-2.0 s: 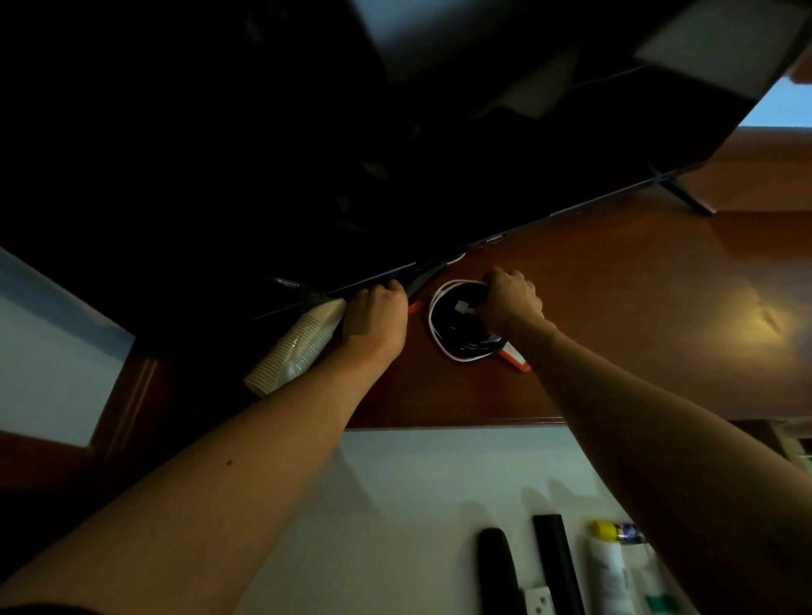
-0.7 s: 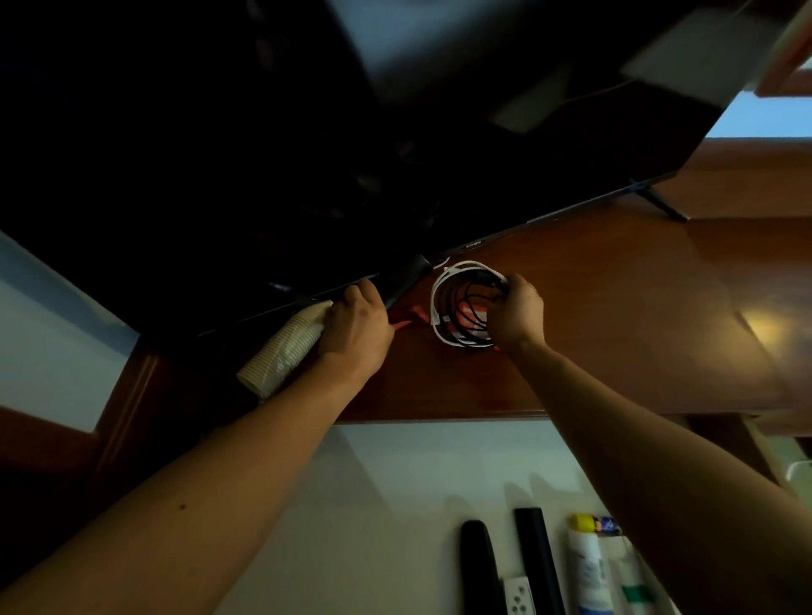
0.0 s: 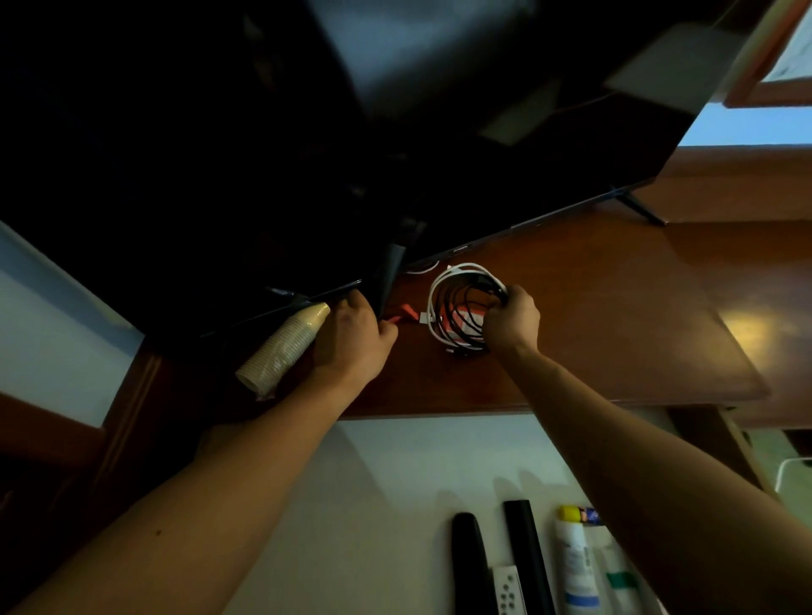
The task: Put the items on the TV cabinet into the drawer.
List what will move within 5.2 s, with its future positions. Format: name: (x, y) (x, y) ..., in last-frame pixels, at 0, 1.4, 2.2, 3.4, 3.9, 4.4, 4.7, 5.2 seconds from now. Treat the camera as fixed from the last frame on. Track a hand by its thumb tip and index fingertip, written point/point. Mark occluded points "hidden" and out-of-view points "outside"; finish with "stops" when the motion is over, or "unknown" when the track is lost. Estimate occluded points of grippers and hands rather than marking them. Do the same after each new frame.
coiled black and white cables: (466, 307) (469, 482) (475, 471) (474, 474) (475, 474) (473, 475) (473, 490) (473, 490)
flat black remote control: (387, 276) (406, 540) (411, 550) (422, 573) (436, 592) stops
left hand: (384, 319)/(356, 302) (426, 575)/(391, 560) (431, 581)/(397, 561) (439, 561)/(407, 503) (450, 589)/(423, 516) (453, 592)/(424, 517) (414, 531)/(392, 486) (305, 384)/(280, 345)
right hand: (501, 307)/(494, 295) (494, 464)/(490, 460) (505, 462)/(506, 455) (455, 495)/(460, 435) (456, 496)/(461, 435) (454, 499)/(459, 438) (432, 467)/(435, 431) (364, 400)/(382, 355)

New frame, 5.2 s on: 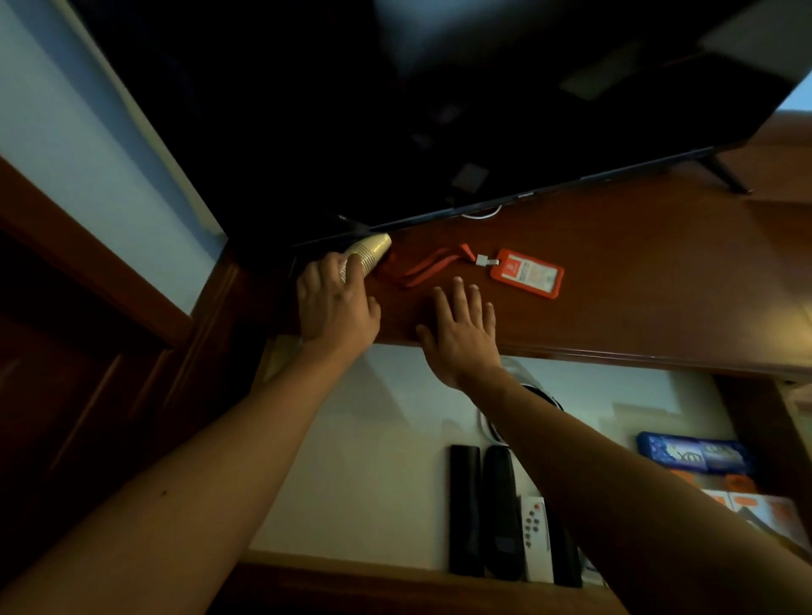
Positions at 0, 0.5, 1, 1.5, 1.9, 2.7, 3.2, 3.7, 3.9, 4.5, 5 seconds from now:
wrapped stack of paper cups: (350, 264) (357, 266) (369, 346) (408, 451) (436, 476) (442, 498) (440, 501) (433, 501) stops
red ID badge with lanyard: (527, 273) (527, 273) (527, 273) (527, 273) (527, 273) (527, 273) (527, 273) (527, 273) (527, 273) (522, 270) (520, 296)
left hand: (369, 302)/(349, 263) (363, 289)/(344, 250) (380, 373)/(351, 338) (420, 463)/(392, 429) (460, 500)/(423, 462) (459, 518)/(424, 484) (459, 519)/(422, 482) (446, 446)/(413, 408) (447, 387)/(430, 351) (482, 258)/(482, 224) (472, 267)/(470, 259)
right hand: (420, 325)/(439, 287) (421, 319)/(446, 287) (422, 322)/(447, 289) (422, 323)/(446, 290) (422, 323)/(446, 291) (422, 322)/(446, 291) (422, 323)/(447, 291) (427, 326)/(445, 290) (457, 320)/(451, 301) (525, 269)/(538, 243) (525, 291)/(530, 280)

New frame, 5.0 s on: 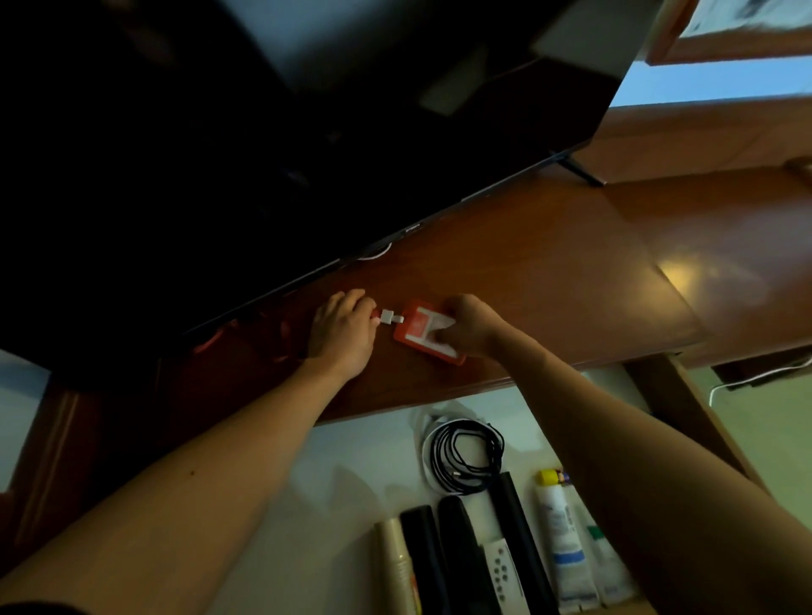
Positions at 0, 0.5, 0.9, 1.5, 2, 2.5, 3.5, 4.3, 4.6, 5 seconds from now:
red ID badge with lanyard: (431, 332) (439, 294) (472, 318) (523, 390) (521, 345) (523, 397) (525, 411) (527, 443) (547, 437) (544, 429)
left hand: (375, 316)/(372, 306) (431, 316)/(442, 330) (472, 347)/(465, 334) (510, 358)/(517, 380) (518, 405)/(515, 416) (494, 368)/(512, 367) (533, 413)/(517, 380) (543, 427)/(516, 409) (499, 402)/(472, 363) (464, 379)/(430, 342)
right hand: (435, 330)/(437, 316) (462, 300)/(452, 280) (487, 315)/(467, 279) (546, 388)/(504, 375) (538, 337)/(538, 314) (553, 389)/(530, 371) (541, 394)/(528, 379) (542, 454)/(529, 436) (561, 436)/(556, 433) (556, 425)/(545, 417)

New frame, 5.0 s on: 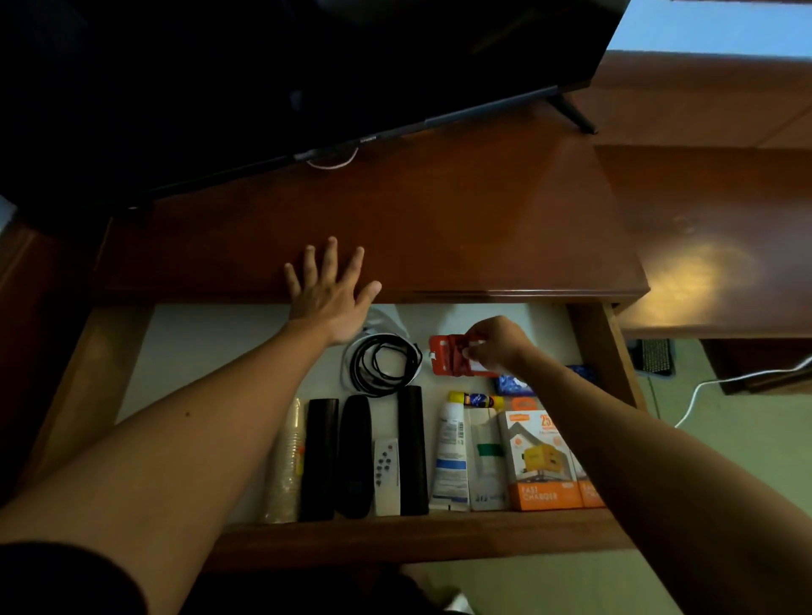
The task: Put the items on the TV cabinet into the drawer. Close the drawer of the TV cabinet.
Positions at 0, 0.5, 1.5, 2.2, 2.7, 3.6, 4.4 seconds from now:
red ID badge with lanyard: (463, 355) (452, 363) (451, 370) (450, 381) stops
wooden drawer with white bottom: (353, 416) (353, 416) (353, 416) (353, 416) (351, 425) (352, 418) (353, 342)
left hand: (377, 281)/(358, 246) (376, 281)/(357, 247) (372, 299)/(352, 262) (354, 502)/(347, 456) (338, 570)/(322, 504) (343, 565)/(301, 477) (342, 427)/(300, 355)
right hand: (470, 348)/(464, 342) (454, 356)/(456, 345) (454, 361)/(463, 340) (425, 485)/(429, 459) (414, 572)/(427, 494) (418, 562)/(442, 476) (401, 431)/(438, 353)

